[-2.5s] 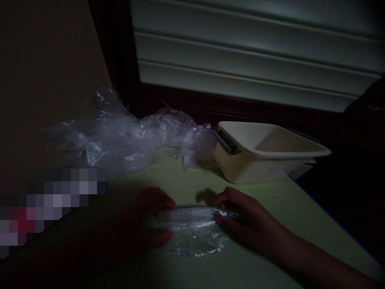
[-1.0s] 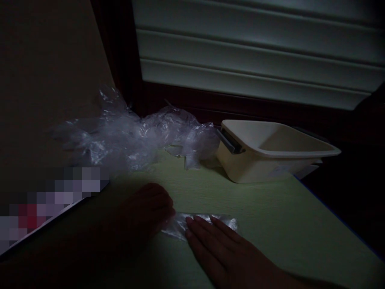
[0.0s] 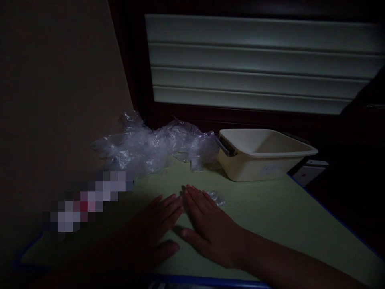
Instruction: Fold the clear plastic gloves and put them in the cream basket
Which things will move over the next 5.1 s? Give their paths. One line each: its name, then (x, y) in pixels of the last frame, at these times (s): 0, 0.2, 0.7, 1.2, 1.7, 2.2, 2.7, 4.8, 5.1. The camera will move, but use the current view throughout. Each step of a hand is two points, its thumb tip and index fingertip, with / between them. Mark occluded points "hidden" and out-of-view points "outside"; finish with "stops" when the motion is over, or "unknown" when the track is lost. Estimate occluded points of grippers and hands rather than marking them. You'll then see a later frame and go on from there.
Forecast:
left hand: (172, 244)/(186, 209) (167, 241)/(182, 209) (167, 247)/(182, 212) (176, 243)/(184, 211) (169, 232)/(180, 215) (163, 228)/(177, 218) (167, 233)/(178, 219) unknown
right hand: (178, 237)/(183, 196) (185, 231)/(185, 196) (195, 219)/(194, 189) (196, 218)/(193, 190) (180, 256)/(174, 197) (180, 251)/(174, 200) (176, 252)/(175, 206) (205, 213)/(194, 213) (205, 211)/(197, 209)

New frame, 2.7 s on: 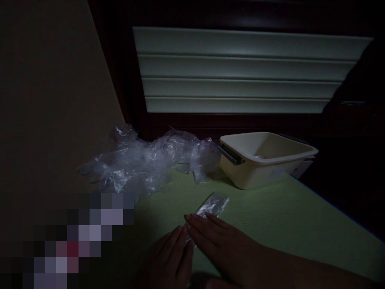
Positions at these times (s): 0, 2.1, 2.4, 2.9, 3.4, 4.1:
clear plastic glove: (197, 219) (208, 221) (206, 219) (209, 223) (209, 220) (206, 218)
right hand: outside/(187, 230) (225, 236)/(211, 237) (224, 233)/(213, 231) (222, 237)/(216, 244) (226, 238)/(216, 245) (219, 231)/(224, 233)

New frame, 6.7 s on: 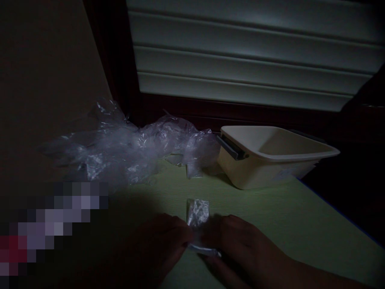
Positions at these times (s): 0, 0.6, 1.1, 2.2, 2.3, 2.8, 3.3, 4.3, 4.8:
clear plastic glove: (199, 226) (198, 233) (197, 237) (193, 230) (193, 231) (194, 240) (205, 246) (200, 234) (197, 234)
right hand: (210, 258)/(197, 252) (209, 243)/(202, 236) (210, 244)/(206, 234) (206, 239)/(193, 237) (210, 240)/(191, 233) (209, 247)/(203, 257) (210, 227)/(202, 230) (212, 234)/(221, 239) (204, 235)/(208, 236)

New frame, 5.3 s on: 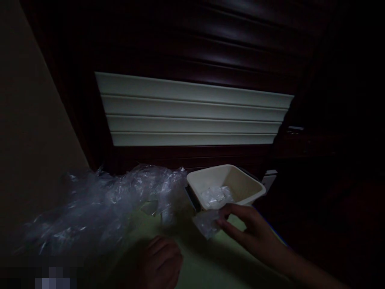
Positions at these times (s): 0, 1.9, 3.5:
clear plastic glove: (207, 223) hidden (210, 200)
right hand: (217, 220)/(215, 224) (210, 216)/(207, 220) (142, 204)/(143, 195)

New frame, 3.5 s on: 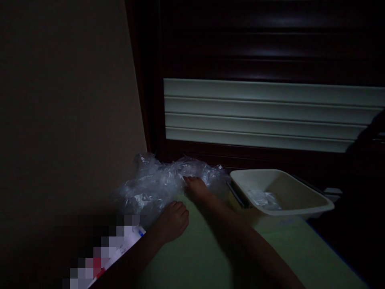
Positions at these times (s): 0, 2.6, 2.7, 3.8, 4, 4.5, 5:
clear plastic glove: (188, 175) (203, 244) (203, 245) (197, 236) (201, 246) (206, 249) (212, 267)
left hand: (192, 219)/(192, 212) (186, 205)/(188, 211) (189, 207)/(188, 214) (188, 206)/(184, 209) (189, 209)/(186, 211) (189, 202)/(185, 207) (179, 213)/(175, 219)
right hand: (184, 189)/(184, 182) (231, 222)/(224, 216) (227, 227)/(222, 216) (223, 214)/(219, 218) (218, 219)/(221, 212) (229, 211)/(227, 211) (220, 224)/(218, 218)

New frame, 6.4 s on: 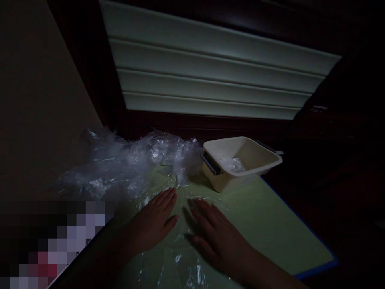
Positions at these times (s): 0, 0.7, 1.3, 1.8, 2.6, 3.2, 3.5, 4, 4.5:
clear plastic glove: (183, 231) (196, 235) (191, 234) (188, 236) (186, 237) (186, 238) (188, 238) (186, 241) (185, 243)
left hand: (177, 217)/(178, 197) (173, 226)/(179, 206) (146, 261)/(165, 254) (148, 266)/(165, 251) (152, 251)/(158, 256) (147, 252)/(154, 248) (159, 261)/(164, 253) (161, 262)/(164, 251) (155, 256)/(162, 242)
right hand: (200, 236)/(192, 210) (211, 236)/(200, 202) outside/(174, 286) (183, 262)/(177, 273) (185, 255)/(173, 251) (174, 272)/(165, 255) (177, 263)/(169, 250) (176, 273)/(167, 250) (187, 241)/(177, 231)

